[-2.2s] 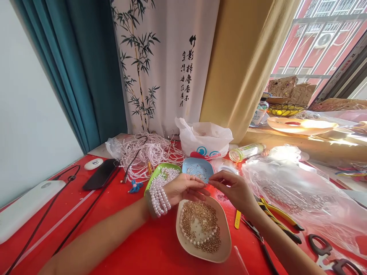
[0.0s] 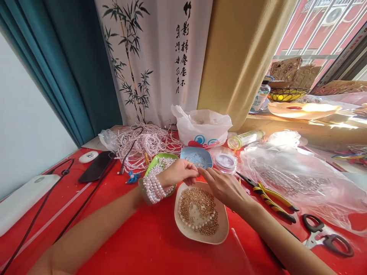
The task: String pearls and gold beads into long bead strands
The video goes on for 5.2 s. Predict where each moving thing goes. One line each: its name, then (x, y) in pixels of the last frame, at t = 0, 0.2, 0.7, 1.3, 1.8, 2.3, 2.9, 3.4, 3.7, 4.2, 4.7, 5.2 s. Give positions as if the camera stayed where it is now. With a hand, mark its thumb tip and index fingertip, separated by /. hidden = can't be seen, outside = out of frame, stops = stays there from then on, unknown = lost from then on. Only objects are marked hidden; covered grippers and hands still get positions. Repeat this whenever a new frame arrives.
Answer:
pearl and gold bead strand: (197, 227) (197, 227) (199, 227) (187, 202) (184, 196) (180, 202) (177, 197) (183, 200) (184, 201) stops
left hand: (200, 174)/(198, 176) (200, 175)/(198, 176) (216, 211)/(211, 209) (212, 177)/(207, 178) (205, 175)/(202, 175) (207, 186)/(207, 188) (204, 176)/(202, 177) (207, 179)/(206, 178) (209, 180)/(209, 179) (211, 182)/(211, 181) (208, 179)/(211, 180) (212, 182)/(212, 173)
right hand: (209, 178)/(200, 173) (209, 179)/(205, 180) (242, 151)/(234, 147) (217, 178)/(216, 184) (214, 177)/(210, 183) (212, 180)/(208, 187) (208, 180)/(206, 182) (209, 180)/(211, 187) (211, 181)/(212, 189) (212, 181)/(212, 188) (208, 181)/(205, 187) (215, 177)/(208, 175)

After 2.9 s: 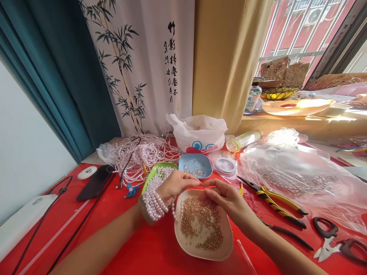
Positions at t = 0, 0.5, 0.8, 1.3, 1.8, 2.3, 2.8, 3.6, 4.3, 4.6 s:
pearl and gold bead strand: (175, 209) (180, 213) (182, 214) (182, 215) (181, 216) (184, 216) (201, 222) (202, 223) stops
left hand: (201, 185)/(200, 185) (204, 187)/(204, 186) (207, 189)/(207, 187) (208, 190)/(208, 190) (205, 188)/(209, 188) (209, 190)/(210, 180) (185, 202)/(188, 202) (187, 208)/(188, 210) (191, 199)/(194, 197) (196, 192)/(196, 189)
right hand: (205, 189)/(204, 191) (206, 189)/(209, 196) (208, 190)/(210, 198) (209, 189)/(210, 197) (205, 190)/(203, 196) (212, 185)/(205, 184) (214, 181)/(209, 183) (210, 187)/(206, 195) (207, 189)/(204, 198) (204, 190)/(200, 200)

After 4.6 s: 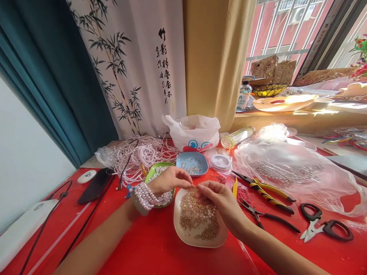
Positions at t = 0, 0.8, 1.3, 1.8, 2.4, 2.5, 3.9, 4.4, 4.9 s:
pearl and gold bead strand: (200, 215) (198, 212) (199, 211) (198, 208) (196, 210) (195, 209) (194, 212) (192, 212) (191, 220)
left hand: (192, 186)/(192, 184) (195, 184)/(194, 182) (195, 184)/(197, 182) (196, 185)/(198, 183) (200, 185)/(200, 179) (201, 184)/(201, 182) (202, 183)/(202, 183) (197, 176)/(192, 176) (187, 167)/(181, 166)
right hand: (199, 184)/(196, 193) (198, 187)/(196, 195) (200, 185)/(197, 194) (200, 184)/(198, 194) (201, 185)/(198, 192) (200, 185)/(197, 192) (202, 183)/(200, 169) (196, 188)/(190, 179) (191, 191)/(185, 185)

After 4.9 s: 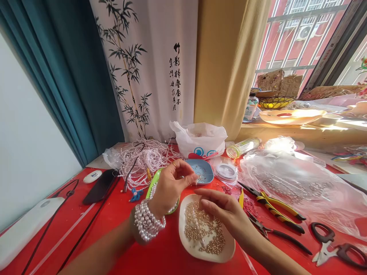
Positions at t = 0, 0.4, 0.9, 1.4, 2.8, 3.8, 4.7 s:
pearl and gold bead strand: (200, 231) (207, 228) (213, 225) (225, 217) (212, 203) stops
left hand: (197, 176)/(191, 174) (197, 177)/(190, 177) (192, 172)/(182, 176) (196, 179)/(200, 177) (204, 192)/(205, 197) (206, 205)/(206, 205) (207, 197)/(205, 194)
right hand: (200, 201)/(193, 194) (201, 199)/(191, 188) (205, 190)/(192, 195) (209, 190)/(212, 206) (213, 197)/(209, 197) (216, 194)/(215, 200) (217, 199)/(214, 203)

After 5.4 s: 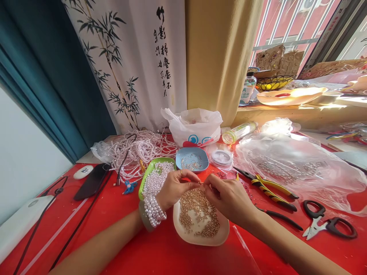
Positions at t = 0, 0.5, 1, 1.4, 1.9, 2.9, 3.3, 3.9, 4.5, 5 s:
pearl and gold bead strand: (206, 190) (217, 214) (228, 212) (237, 227) (231, 229) (203, 211) (195, 202) (179, 186) (174, 181) (168, 174)
left hand: (201, 186)/(199, 182) (201, 185)/(199, 182) (210, 186)/(210, 185) (230, 200)/(232, 197) (222, 201)/(227, 201) (214, 179)/(213, 179) (205, 174)/(202, 175) (190, 161)/(189, 160) (187, 159)/(188, 158) (175, 148)/(176, 146)
right hand: (208, 186)/(207, 190) (201, 182)/(201, 185) (208, 181)/(208, 185) (233, 162)/(235, 171) (245, 155)/(250, 164) (220, 161)/(211, 165) (210, 173)/(218, 187) (217, 179)/(218, 184) (199, 198)/(192, 198) (194, 166)/(191, 170)

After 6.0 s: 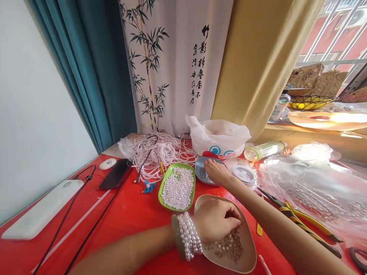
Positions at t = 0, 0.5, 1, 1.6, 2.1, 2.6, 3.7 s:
pearl and gold bead strand: (225, 244) (222, 233) stops
tiny metal pin: hidden hidden (225, 182) (233, 184) (229, 186) (231, 188) (228, 185)
left hand: (243, 223)/(245, 223) (191, 170)/(192, 171) (190, 170)/(191, 171) (222, 182)/(220, 178) (226, 187)/(221, 182) (225, 187)/(222, 182) (226, 188)/(224, 187)
right hand: (205, 171)/(205, 167) (214, 174)/(212, 171) (226, 184)/(225, 181) (238, 187)/(239, 188) (236, 190)/(235, 192) (237, 192)/(236, 194) (230, 190)/(230, 188)

